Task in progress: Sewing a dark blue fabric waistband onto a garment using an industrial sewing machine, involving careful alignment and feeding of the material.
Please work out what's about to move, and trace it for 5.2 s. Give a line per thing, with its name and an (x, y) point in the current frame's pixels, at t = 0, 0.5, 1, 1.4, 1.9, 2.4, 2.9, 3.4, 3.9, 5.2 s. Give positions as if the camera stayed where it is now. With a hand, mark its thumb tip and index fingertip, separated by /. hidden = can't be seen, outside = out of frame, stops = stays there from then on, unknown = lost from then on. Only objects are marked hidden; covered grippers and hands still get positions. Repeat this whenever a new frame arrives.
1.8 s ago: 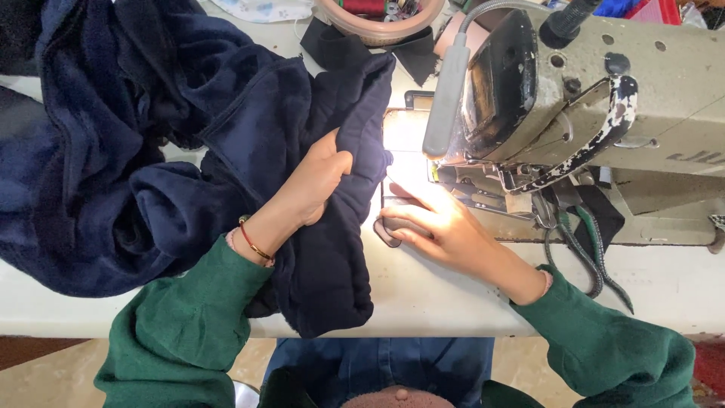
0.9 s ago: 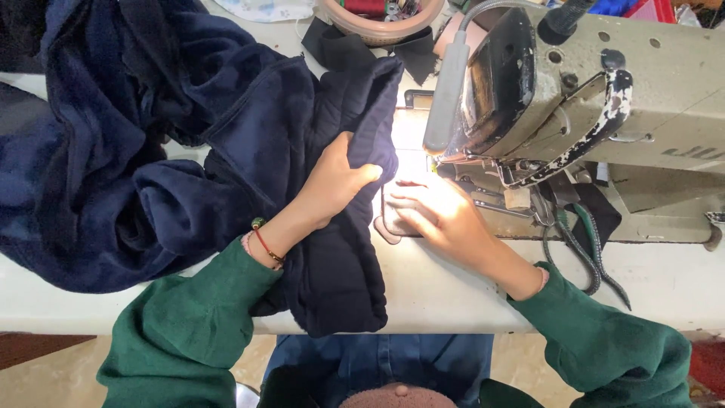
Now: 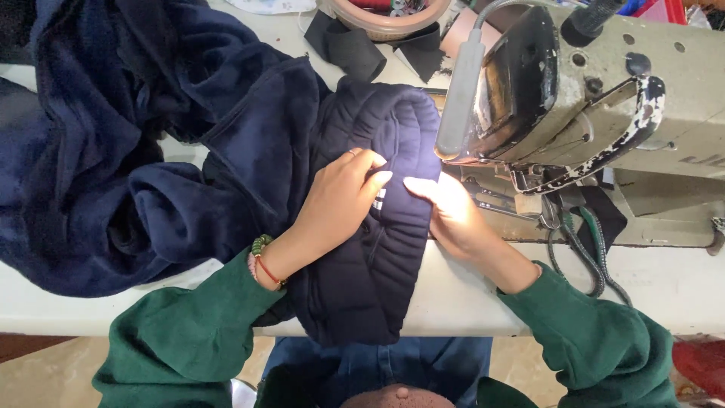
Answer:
left hand: (385, 174)/(382, 171) (383, 175)/(380, 191) (385, 174)/(382, 186) (388, 178)/(386, 188) (388, 176)/(385, 186) (389, 179)/(387, 182) (389, 180)/(387, 177) (399, 201)/(395, 189) (400, 223)/(375, 178) (391, 186)/(386, 192)
right hand: (404, 183)/(397, 164) (391, 183)/(388, 169) (393, 183)/(393, 169) (396, 186)/(397, 172) (397, 187)/(398, 170) (397, 189)/(399, 170) (391, 184)/(395, 170) (387, 184)/(396, 173) (392, 193)/(388, 183) (390, 191)/(392, 168)

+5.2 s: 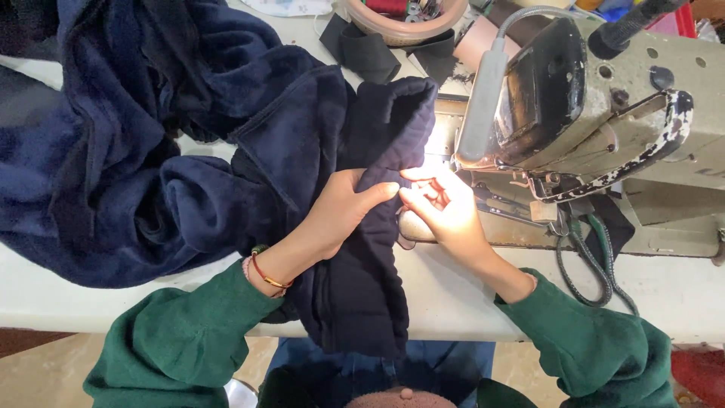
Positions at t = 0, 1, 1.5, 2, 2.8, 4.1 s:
left hand: (406, 188)/(400, 194) (410, 184)/(401, 193) (398, 163)/(401, 169) (408, 179)/(399, 174) (400, 180)/(395, 183) (405, 180)/(399, 182)
right hand: (403, 193)/(406, 171) (400, 197)/(408, 194) (408, 187)/(407, 186) (413, 187)/(410, 186) (413, 184)/(411, 177) (420, 181)/(414, 172)

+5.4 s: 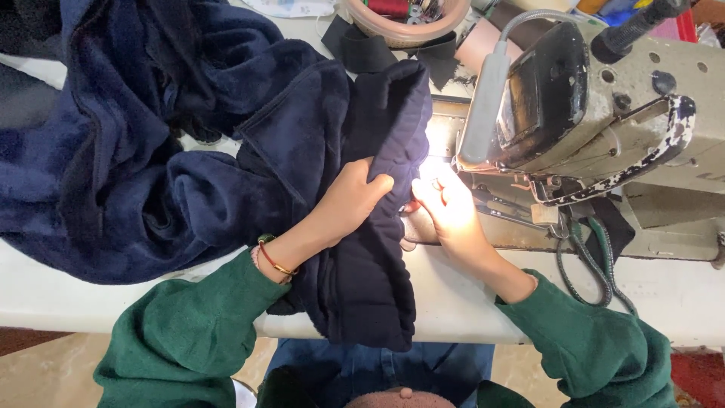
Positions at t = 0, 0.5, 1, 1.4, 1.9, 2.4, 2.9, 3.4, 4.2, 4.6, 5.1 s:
navy fleece-lined pants: (252, 161) (243, 158) (246, 158) (241, 153) (235, 151) (250, 151) (246, 151) (242, 166) (231, 139) stops
small metal thread snips: (514, 211) (514, 211) (514, 211) (514, 211) (514, 211) (514, 211) (514, 211) (514, 211) (514, 211) (489, 206) (463, 209)
left hand: (391, 176)/(394, 184) (421, 197)/(422, 170) (412, 199)/(434, 124) (411, 211)/(424, 133) (410, 163)/(403, 152) (407, 199)/(394, 188) (403, 175)/(401, 160) (339, 53)/(294, 78) (394, 166)/(401, 143) (388, 165)/(408, 139) (426, 177)/(432, 139)
right hand: (417, 186)/(414, 174) (419, 185)/(426, 147) (425, 170)/(426, 137) (410, 173)/(423, 143) (401, 201)/(408, 162) (445, 180)/(435, 167) (432, 181)/(428, 164) (383, 265)/(371, 233) (428, 228)/(431, 201) (482, 219)/(481, 201) (452, 213)/(452, 216)

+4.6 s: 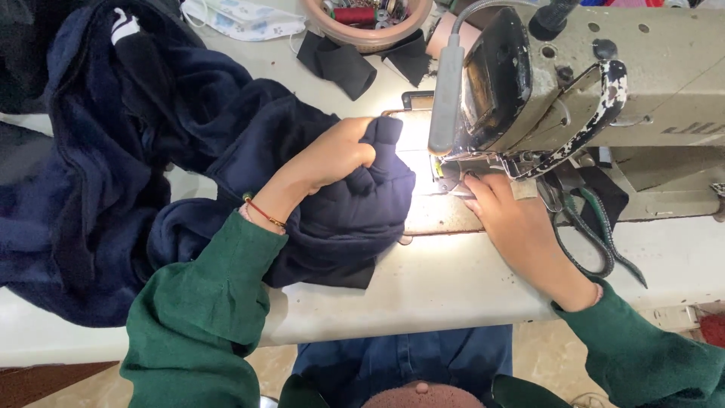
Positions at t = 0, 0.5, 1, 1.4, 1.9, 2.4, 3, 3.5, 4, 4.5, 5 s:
small metal thread snips: (473, 190) (445, 196) (419, 181) (420, 181) (418, 179) stops
left hand: (372, 165)/(389, 137) (405, 171)/(407, 133) (393, 171)/(386, 133) (385, 171)/(385, 136) (387, 175)/(388, 139) (388, 131)/(388, 126) (383, 175)/(388, 130) (383, 177)/(388, 130) (386, 176)/(387, 131) (387, 179)/(389, 136) (388, 183)/(390, 136)
right hand: (472, 204)/(468, 187) (438, 202)/(440, 205) (419, 186)/(410, 155) (417, 187)/(411, 156) (416, 188)/(409, 156) (418, 187)/(411, 154) (414, 192)/(410, 158) (411, 192)/(409, 161) (411, 188)/(404, 159) (413, 186)/(407, 160) (414, 187)/(409, 164)

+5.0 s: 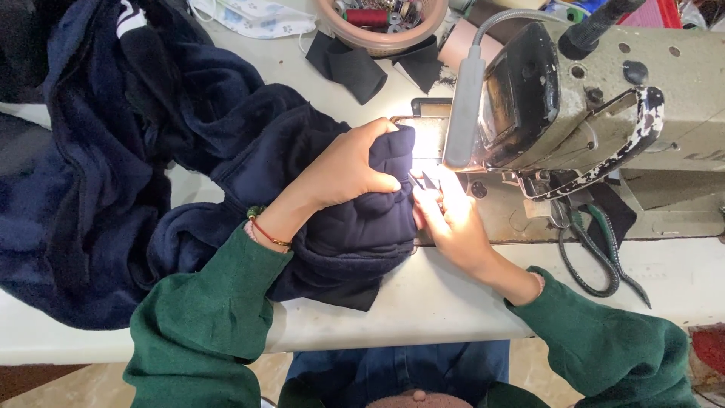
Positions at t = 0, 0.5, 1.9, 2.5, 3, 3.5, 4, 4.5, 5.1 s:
small metal thread snips: (426, 184) (426, 186) (423, 191) (429, 201) (418, 201) (419, 198) (433, 191) (431, 192) (439, 189)
left hand: (398, 189)/(402, 141) (386, 181)/(400, 144) (390, 181)/(401, 148) (387, 193)/(396, 162) (387, 201)/(393, 170) (387, 196)/(392, 163) (391, 183)/(397, 148) (396, 183)/(401, 143) (397, 183)/(402, 146)
right hand: (423, 193)/(419, 170) (421, 197)/(419, 166) (419, 202)/(414, 175) (427, 210)/(426, 198) (412, 212)/(417, 196) (413, 206)/(419, 197) (431, 199)/(427, 166) (429, 202)/(430, 165) (434, 198)/(430, 163)

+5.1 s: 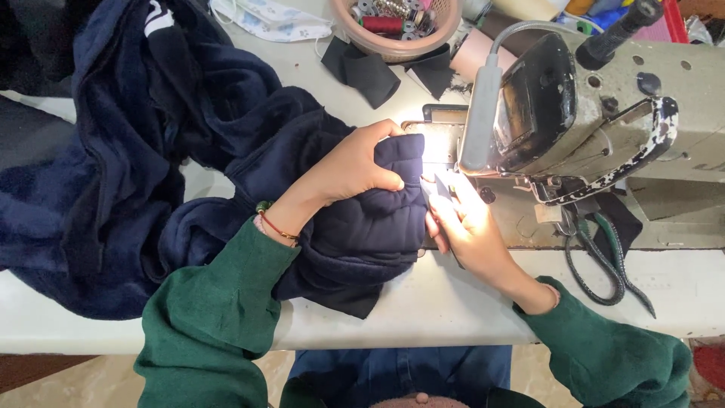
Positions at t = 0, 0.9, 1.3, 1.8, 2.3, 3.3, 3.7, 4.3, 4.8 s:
small metal thread snips: (443, 193) (441, 216) (434, 221) (425, 229) (439, 222) (442, 194) stops
left hand: (402, 185)/(408, 150) (448, 332)/(441, 311) (419, 198)/(403, 199) (404, 175)/(383, 160) (401, 188)/(374, 165) (415, 183)/(383, 154) (421, 180)/(391, 152) stops
right hand: (438, 201)/(435, 167) (416, 218)/(442, 219) (414, 240)/(414, 232) (412, 224)/(408, 216) (414, 219)/(412, 212) (434, 201)/(430, 169) (430, 202)/(430, 169) (426, 201)/(438, 165) (428, 196)/(437, 162)

